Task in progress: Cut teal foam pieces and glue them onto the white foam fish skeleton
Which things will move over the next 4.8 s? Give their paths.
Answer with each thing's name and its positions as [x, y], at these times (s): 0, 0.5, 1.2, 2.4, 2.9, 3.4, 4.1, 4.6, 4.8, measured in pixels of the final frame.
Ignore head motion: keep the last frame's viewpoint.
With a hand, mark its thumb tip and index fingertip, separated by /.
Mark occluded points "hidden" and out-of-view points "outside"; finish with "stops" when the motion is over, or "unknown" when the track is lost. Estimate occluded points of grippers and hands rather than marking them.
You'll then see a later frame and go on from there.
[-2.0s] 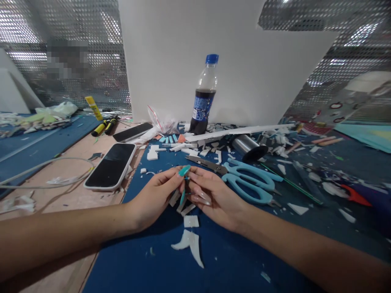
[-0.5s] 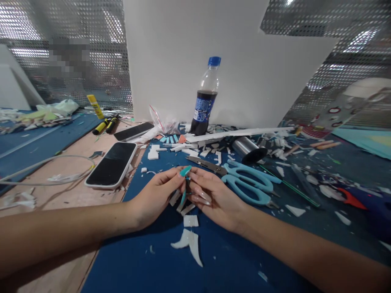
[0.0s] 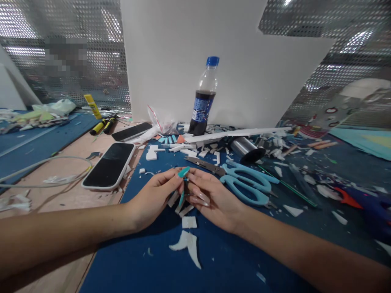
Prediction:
white foam fish skeleton: [187, 212] [187, 213] [185, 221] [184, 221] [186, 212] [187, 206] [186, 208] stops
left hand: [187, 174]/[183, 188] [186, 174]/[180, 190] [183, 175]/[176, 194] [187, 178]/[179, 193] stops
right hand: [187, 171]/[187, 173] [187, 172]/[186, 174] [184, 176]/[191, 185] [184, 174]/[190, 184] [186, 173]/[187, 175] [187, 171]/[184, 172] stops

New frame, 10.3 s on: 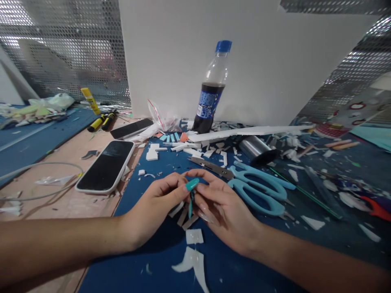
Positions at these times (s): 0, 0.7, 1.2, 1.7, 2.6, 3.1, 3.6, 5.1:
white foam fish skeleton: [191, 224] [191, 224] [191, 224] [191, 224] [191, 224] [192, 224] [186, 226] [185, 233]
left hand: [189, 184]/[185, 201] [190, 184]/[188, 200] [191, 186]/[191, 201] [191, 186]/[189, 203] [191, 188]/[199, 193] [191, 187]/[188, 205] [186, 180]/[183, 196] [188, 181]/[181, 191]
right hand: [194, 183]/[190, 175] [198, 181]/[196, 173] [199, 184]/[197, 176] [199, 183]/[197, 176] [200, 187]/[199, 179] [202, 186]/[200, 179] [221, 174]/[213, 166] unknown

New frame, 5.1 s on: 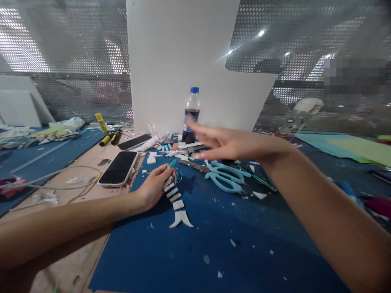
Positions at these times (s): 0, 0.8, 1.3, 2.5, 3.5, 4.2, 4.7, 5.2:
right hand: [206, 158]/[190, 132] [212, 178]/[185, 158] [205, 161]/[192, 142] [197, 174]/[173, 154] [201, 172]/[177, 159] [220, 205]/[184, 197] [193, 175]/[175, 156] [215, 205]/[181, 195]

